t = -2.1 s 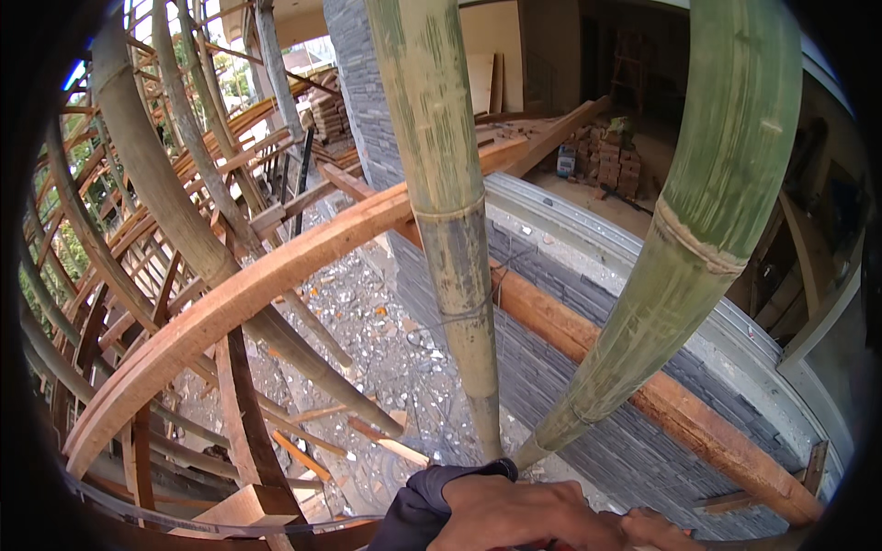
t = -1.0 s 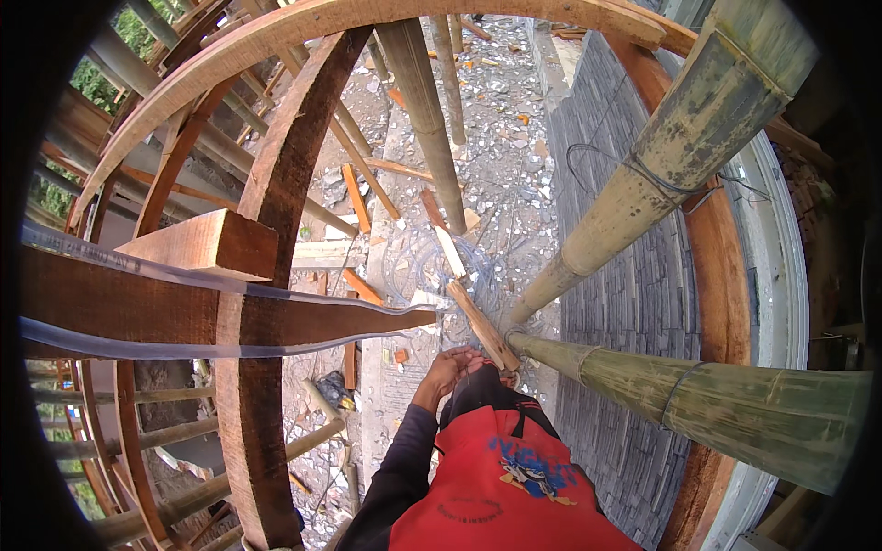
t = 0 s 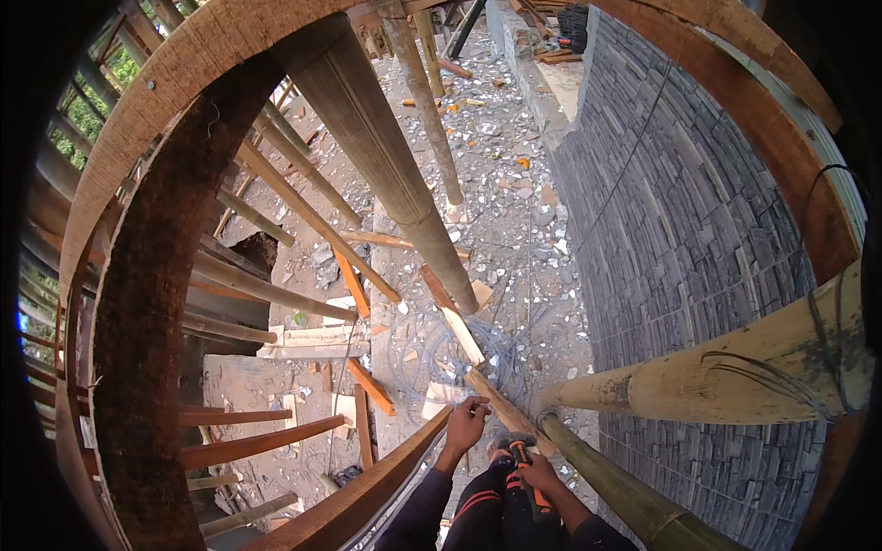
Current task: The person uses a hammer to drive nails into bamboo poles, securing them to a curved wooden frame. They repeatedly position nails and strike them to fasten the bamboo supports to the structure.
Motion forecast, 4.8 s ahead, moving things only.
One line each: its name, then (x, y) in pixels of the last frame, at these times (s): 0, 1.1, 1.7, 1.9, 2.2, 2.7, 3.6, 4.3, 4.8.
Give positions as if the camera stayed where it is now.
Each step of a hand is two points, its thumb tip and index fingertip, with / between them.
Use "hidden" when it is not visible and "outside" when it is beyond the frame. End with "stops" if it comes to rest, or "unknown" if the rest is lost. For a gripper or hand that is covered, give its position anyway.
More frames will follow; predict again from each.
hammer with orange and black handle: (529, 475) (529, 374) (545, 374) (546, 370) (547, 363) (528, 353) (503, 382) (502, 418) (487, 412)
left hand: (481, 408)/(485, 401) (386, 435)/(384, 432) (492, 284)/(492, 285) (490, 243)/(492, 245) (494, 255)/(499, 256) (497, 274)/(504, 276) (498, 365)/(487, 372) (503, 404)/(500, 410) (495, 409)/(493, 412)
right hand: (514, 473)/(518, 466) (524, 362)/(526, 364) (538, 371)/(542, 373) (538, 371)/(543, 373) (539, 365)/(543, 368) (519, 355)/(521, 359) (492, 395)/(506, 395) (498, 450)/(510, 430) (477, 452)/(485, 443)

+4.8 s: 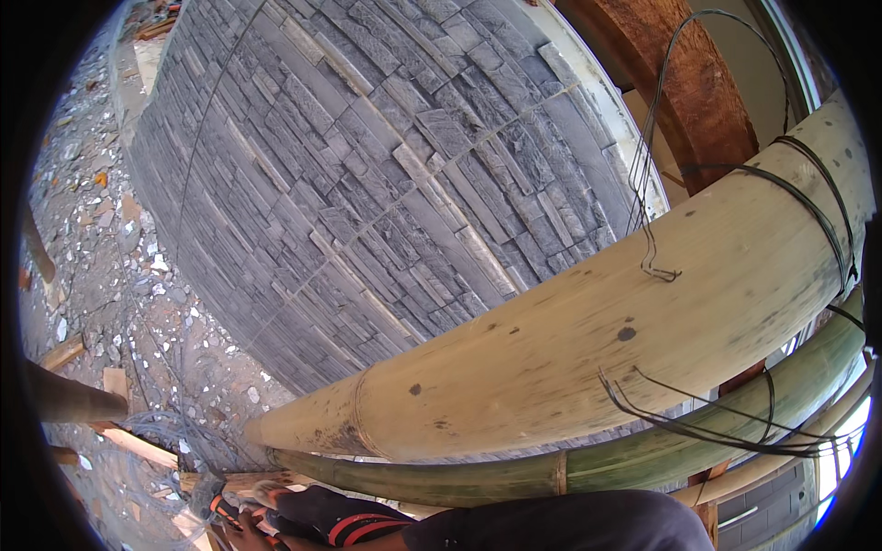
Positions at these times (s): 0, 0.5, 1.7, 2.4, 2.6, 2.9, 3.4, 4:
hammer with orange and black handle: (237, 518) (268, 526) (370, 543) outside (562, 530) (733, 423) (744, 334) (723, 352)
left hand: (238, 511)/(241, 513) (268, 522)/(268, 520) outside unknown
right hand: outside/(273, 543) (304, 546)/(288, 521) outside/(384, 542) outside outside (728, 472)/(735, 444) (709, 440)/(720, 413) (701, 489)/(719, 440)

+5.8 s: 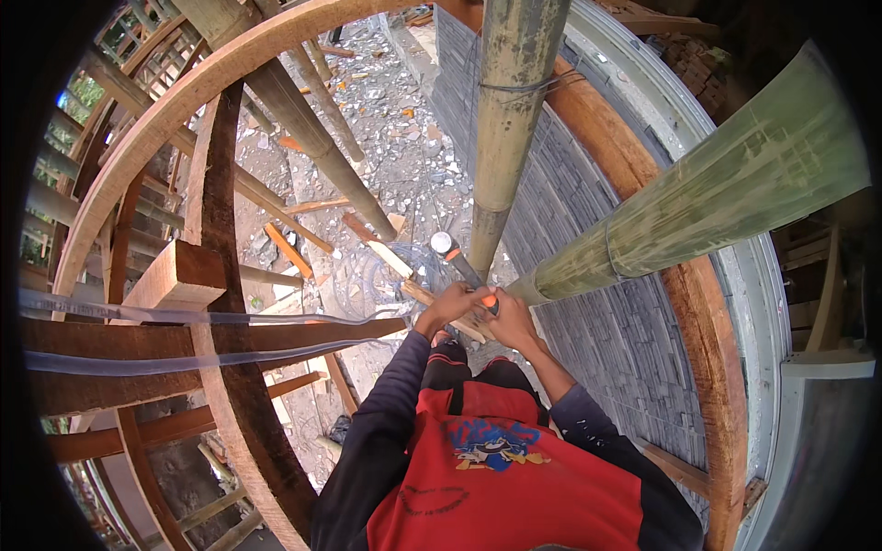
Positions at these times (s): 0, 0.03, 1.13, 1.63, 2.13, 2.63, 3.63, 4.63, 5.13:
hammer with orange and black handle: (464, 270) (467, 279) (539, 294) (541, 298) (523, 305) (529, 309) (524, 270) (570, 407) (797, 390)
left hand: (486, 289)/(475, 304) (486, 301)/(476, 313) (436, 194)/(438, 200) (475, 89)/(471, 87) (482, 84)/(471, 71) (481, 81)/(469, 64) (473, 192)/(473, 188) (496, 214)/(510, 208) (449, 172)/(464, 160)
right hand: (488, 312)/(492, 294) (490, 323)/(493, 305) (505, 279)/(505, 277) (515, 310)/(515, 308) (506, 324)/(512, 328) (507, 327)/(515, 330) (504, 300)/(515, 302) (568, 423)/(580, 400) (793, 399)/(773, 384)

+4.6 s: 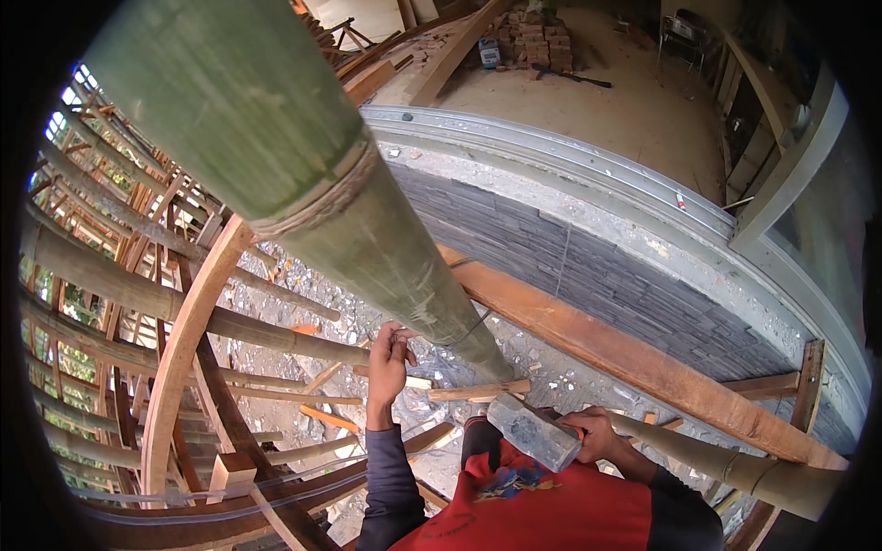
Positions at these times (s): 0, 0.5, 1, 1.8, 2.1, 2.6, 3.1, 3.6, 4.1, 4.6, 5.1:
hammer with orange and black handle: (551, 434) (696, 311) (494, 89) (387, 202) (331, 106) (396, 186) (418, 189) (401, 194) (400, 202) (425, 178) (431, 159)
thin dark tie wire: (346, 252) (346, 252) (346, 252) (338, 243) (331, 252) (329, 250) (327, 247) (330, 247) (339, 240) (349, 216) hidden
metal nail: hidden hidden hidden (304, 297) (301, 299) (295, 306) (288, 313) (281, 320) (282, 314) hidden hidden
left hand: (400, 338)/(408, 326) (358, 329)/(361, 314) (376, 326)/(373, 314) (320, 269)/(282, 273) (316, 273)/(284, 275) (285, 305)/(265, 309) (282, 307)/(269, 309) (290, 296)/(270, 300) (298, 283)/(268, 283) (335, 257)/(330, 234) (271, 263)/(256, 263)
right hand: (559, 446)/(556, 424) (687, 332)/(671, 322) (523, 127)/(522, 123) (398, 215)/(399, 210) (344, 135)/(349, 140) (389, 189)/(406, 202) (422, 199)/(440, 205) (416, 204)/(431, 209) (401, 204)/(420, 208) (418, 184)/(435, 199) (418, 161)/(431, 177)

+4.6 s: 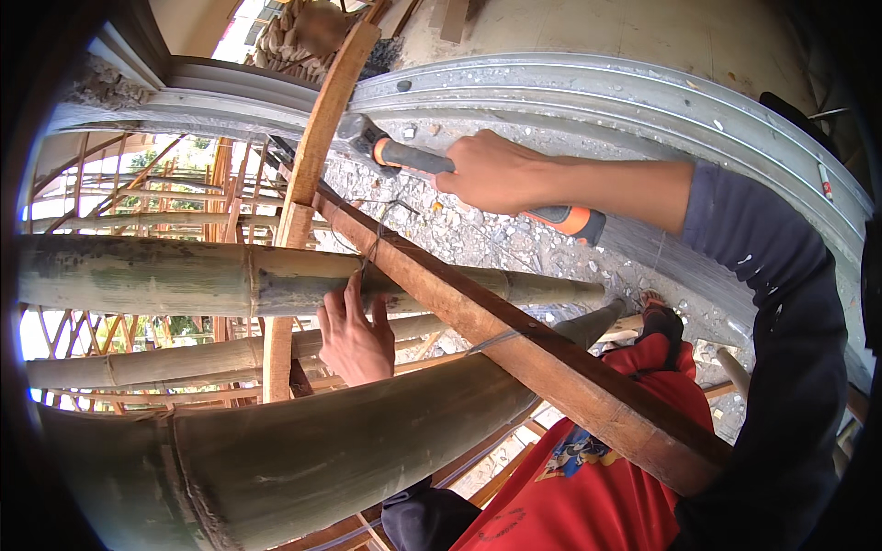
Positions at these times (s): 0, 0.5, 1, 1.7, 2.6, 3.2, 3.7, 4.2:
hammer with orange and black handle: (448, 169) (444, 144) (359, 91) hidden hidden hidden (731, 199) hidden
thin dark tie wire: (372, 248) hidden hidden (418, 249) (396, 266) (471, 95) (339, 160) (412, 138)
left hand: (376, 295)/(359, 275) (301, 346)/(288, 349) (345, 409)/(342, 408) (460, 394)/(461, 391) (424, 316)/(430, 297) (301, 119)/(312, 106) (305, 294)/(312, 277) (328, 206)/(345, 188)
right hand: (440, 183)/(472, 191) (427, 154)/(454, 166) (347, 110)/(375, 120) unknown

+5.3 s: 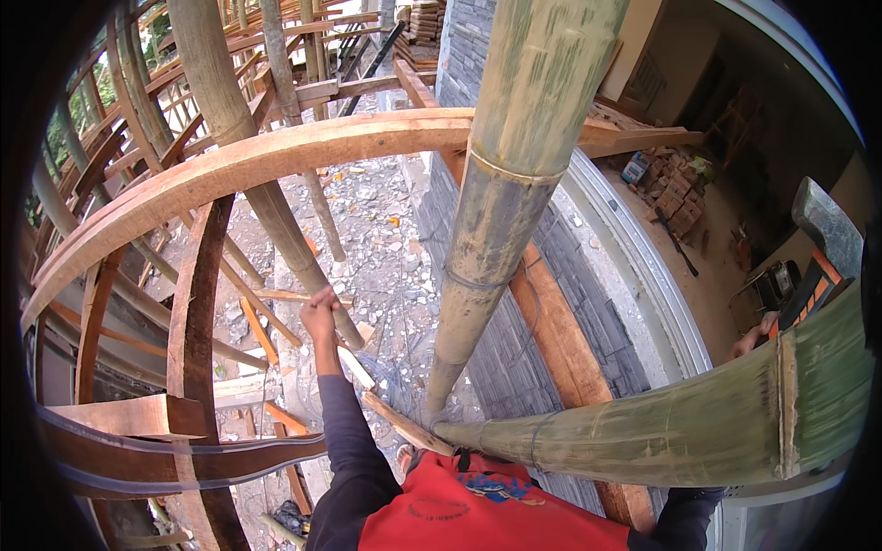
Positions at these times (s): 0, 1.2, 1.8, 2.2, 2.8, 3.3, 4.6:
hammer with orange and black handle: (810, 289) hidden (424, 332) (436, 382) (574, 397) (548, 373) (521, 378)
thin dark tie wire: (471, 282) (482, 247) (500, 250) (473, 273) (473, 277) (479, 271) (473, 275)
metal nail: hidden hidden hidden (414, 382) (423, 365) hidden (437, 393)
left hand: (329, 297)/(329, 289) (417, 378)/(419, 377) (397, 380)/(405, 377) (438, 391)/(438, 378) (458, 375)/(465, 349) (448, 359)/(463, 350) (456, 389)/(465, 372)

